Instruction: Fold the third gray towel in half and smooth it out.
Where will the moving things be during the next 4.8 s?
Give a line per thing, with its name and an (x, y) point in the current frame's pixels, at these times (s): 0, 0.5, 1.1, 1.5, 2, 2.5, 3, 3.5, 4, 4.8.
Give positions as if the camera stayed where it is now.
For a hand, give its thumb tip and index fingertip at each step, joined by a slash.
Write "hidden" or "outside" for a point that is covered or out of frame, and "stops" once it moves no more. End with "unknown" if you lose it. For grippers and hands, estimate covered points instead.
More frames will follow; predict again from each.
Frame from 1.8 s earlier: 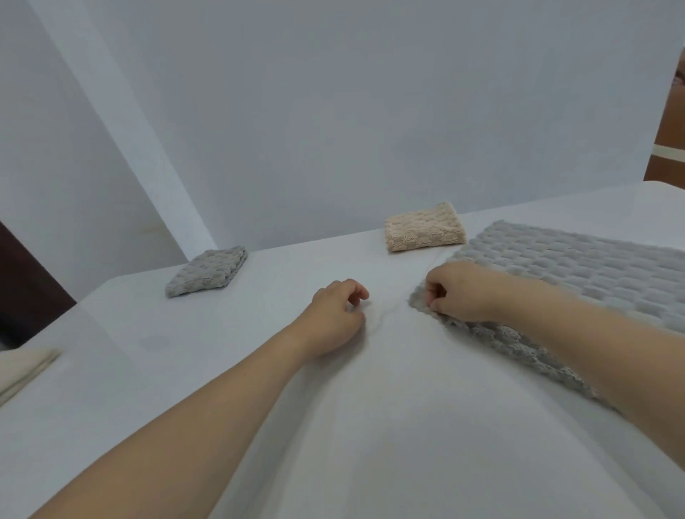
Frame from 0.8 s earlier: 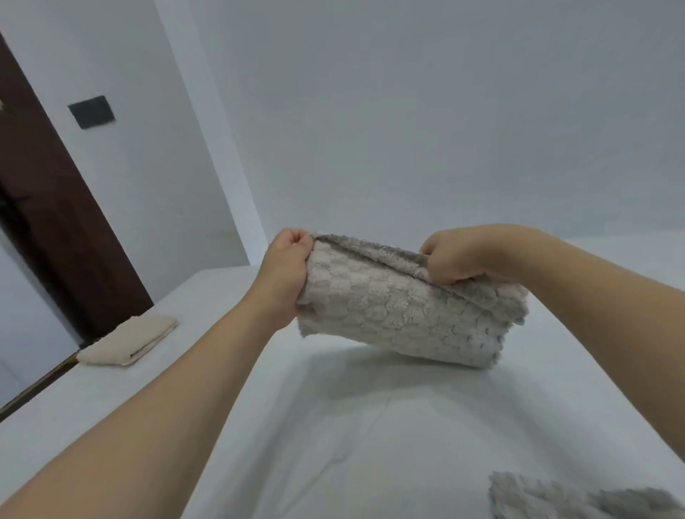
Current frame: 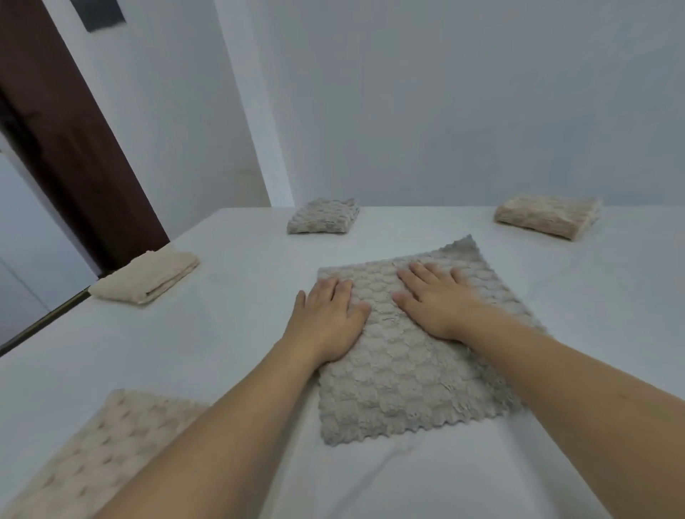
light gray textured towel: (412, 342) (431, 367) (424, 339) stops
left hand: (364, 301)/(348, 277) (362, 287)/(356, 269) (402, 288)/(393, 266) (359, 289)/(352, 267) (360, 286)/(346, 264) (361, 287)/(344, 265) (373, 270)/(363, 248) (404, 307)/(393, 278) (357, 307)/(346, 283) (353, 351)/(342, 314)
right hand: (397, 291)/(401, 268) (427, 277)/(430, 253) (428, 284)/(426, 261) (459, 275)/(463, 256) (461, 274)/(463, 253) (465, 272)/(464, 254) (450, 247)/(443, 232) (443, 302)/(441, 275) (483, 299)/(481, 273) (495, 346)/(490, 310)

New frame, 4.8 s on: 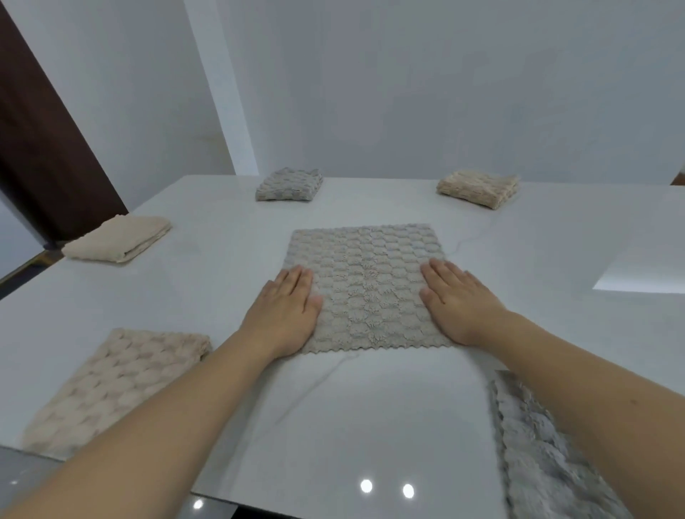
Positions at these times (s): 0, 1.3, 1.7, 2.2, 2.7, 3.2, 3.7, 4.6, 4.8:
light gray textured towel: (371, 284) (371, 284) (371, 284) (371, 284) (371, 284) (371, 284) (368, 318) (364, 284) (363, 278)
left hand: (317, 293)/(308, 267) (319, 244)/(311, 227) (353, 267)/(347, 244) (310, 268)/(304, 246) (353, 290)/(345, 263) (310, 298)/(306, 276) (291, 345)/(309, 364) (313, 257)/(313, 257) (313, 243)/(311, 252)
right hand: (423, 286)/(423, 261) (408, 241)/(408, 223) (371, 262)/(375, 240) (416, 260)/(417, 238) (374, 286)/(376, 260) (400, 294)/(402, 267) (426, 334)/(429, 345) (411, 257)/(418, 250) (406, 250)/(416, 254)

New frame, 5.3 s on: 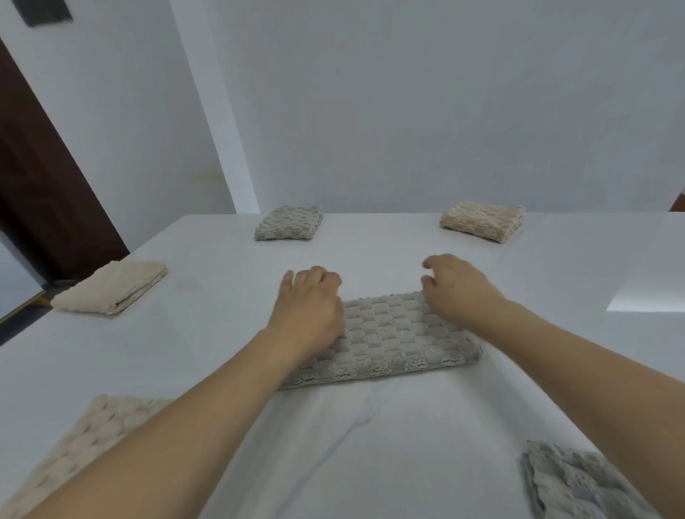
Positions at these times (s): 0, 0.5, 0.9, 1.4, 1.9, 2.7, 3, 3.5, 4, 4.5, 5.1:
light gray textured towel: (380, 337) (380, 337) (380, 337) (380, 337) (356, 346) (359, 398) (356, 429) (358, 445) (352, 369) (353, 359) (354, 362)
left hand: (335, 294)/(336, 277) (357, 332)/(350, 302) (337, 305)/(330, 278) (321, 324)/(314, 299) (336, 383)/(314, 371) (298, 415)/(301, 412) (286, 427)/(290, 446) (338, 426)/(320, 427) (321, 310)/(302, 328) (325, 318)/(310, 337) (335, 315)/(323, 332)
right hand: (426, 275)/(426, 267) (396, 324)/(396, 297) (401, 296)/(404, 269) (414, 315)/(415, 289) (420, 310)/(418, 282) (389, 398)/(398, 401) (354, 432)/(380, 456) (415, 432)/(397, 430) (388, 315)/(381, 319) (356, 316)/(377, 325) (364, 322)/(392, 330)

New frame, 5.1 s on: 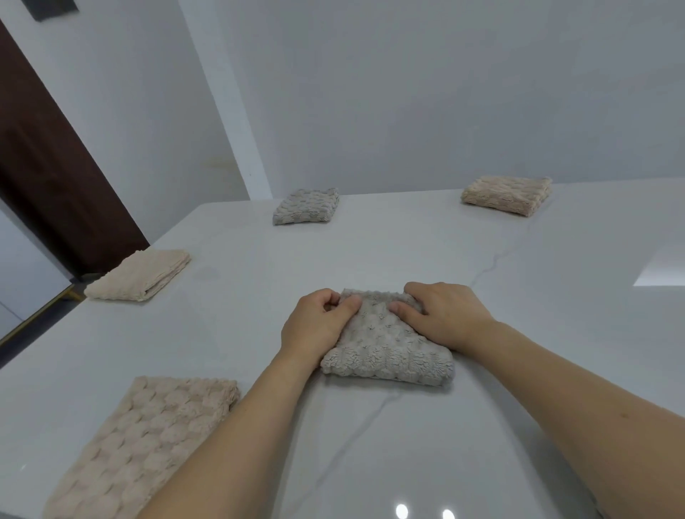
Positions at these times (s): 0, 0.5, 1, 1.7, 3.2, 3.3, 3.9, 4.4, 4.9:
light gray textured towel: (385, 338) (387, 330) (387, 329) (382, 330) (374, 324) (374, 324) (377, 331) (379, 330) (384, 324)
left hand: (361, 294)/(349, 311) (358, 317)/(349, 339) (352, 331)/(342, 325) (353, 335)/(323, 326) (407, 353)/(390, 346) (415, 361)/(396, 354) (413, 362)/(400, 358) (419, 390)/(425, 363) (368, 273)/(349, 295)
right hand: (391, 299)/(419, 307) (394, 292)/(421, 305) (395, 290)/(422, 305) (407, 284)/(426, 302) (402, 288)/(412, 295) (403, 287)/(413, 294) (404, 285)/(414, 295) (404, 286)/(415, 299) (404, 280)/(410, 280)

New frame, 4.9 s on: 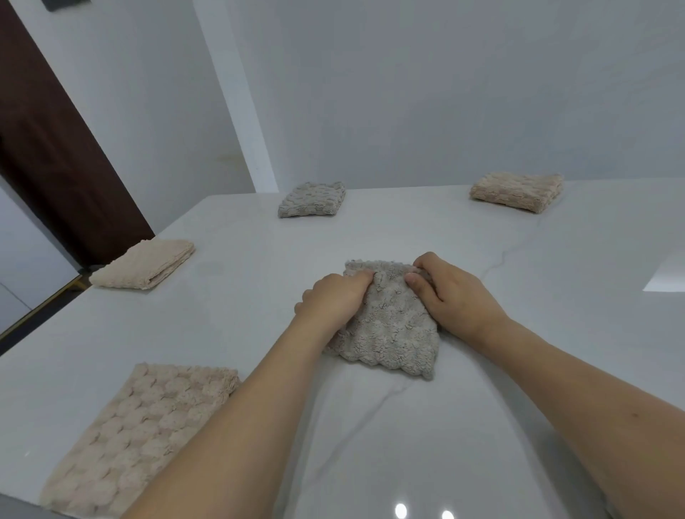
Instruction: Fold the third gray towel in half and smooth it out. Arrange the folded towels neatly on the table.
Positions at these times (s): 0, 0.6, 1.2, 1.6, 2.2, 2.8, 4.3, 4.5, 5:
light gray textured towel: (387, 318) (381, 298) (382, 297) (390, 289) (434, 207) (605, 239) outside outside outside
left hand: (373, 265)/(353, 289) (339, 257)/(334, 264) (339, 259)/(332, 261) (347, 250)/(340, 258) (397, 165)/(391, 175) (571, 190)/(555, 202) outside outside outside
right hand: (410, 273)/(416, 274) (413, 269)/(434, 286) (414, 268)/(433, 285) (420, 253)/(429, 276) (471, 155)/(470, 177) (658, 174)/(652, 196) outside outside outside

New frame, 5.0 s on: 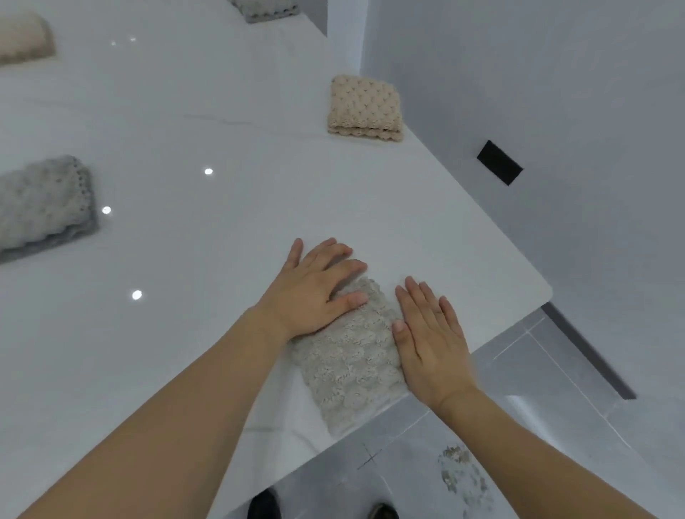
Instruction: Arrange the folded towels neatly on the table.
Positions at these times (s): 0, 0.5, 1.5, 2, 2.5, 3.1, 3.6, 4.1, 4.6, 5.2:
light gray textured towel: (351, 356) (365, 340) (344, 355) (349, 350) stops
folded beige textured towel: (365, 107) (365, 107) (365, 107) (365, 107) (365, 107) (365, 107) (365, 107) (372, 110) (374, 114) (364, 122)
left hand: (364, 288)/(363, 260) (336, 335)/(307, 295) (356, 308)/(378, 278) (345, 292)/(356, 262) (383, 220)/(369, 187) (379, 170)/(359, 152) (376, 116)/(354, 101) (353, 88)/(335, 89) (354, 82)/(338, 74) (351, 114)/(330, 112)
right hand: (401, 319)/(399, 284) (385, 306)/(374, 271) (380, 345)/(424, 320) (420, 351)/(453, 327) (443, 253)/(453, 220) (460, 176)/(461, 152) (444, 116)/(440, 102) (387, 76)/(384, 67) (381, 83)/(369, 72) (377, 92)/(358, 80)

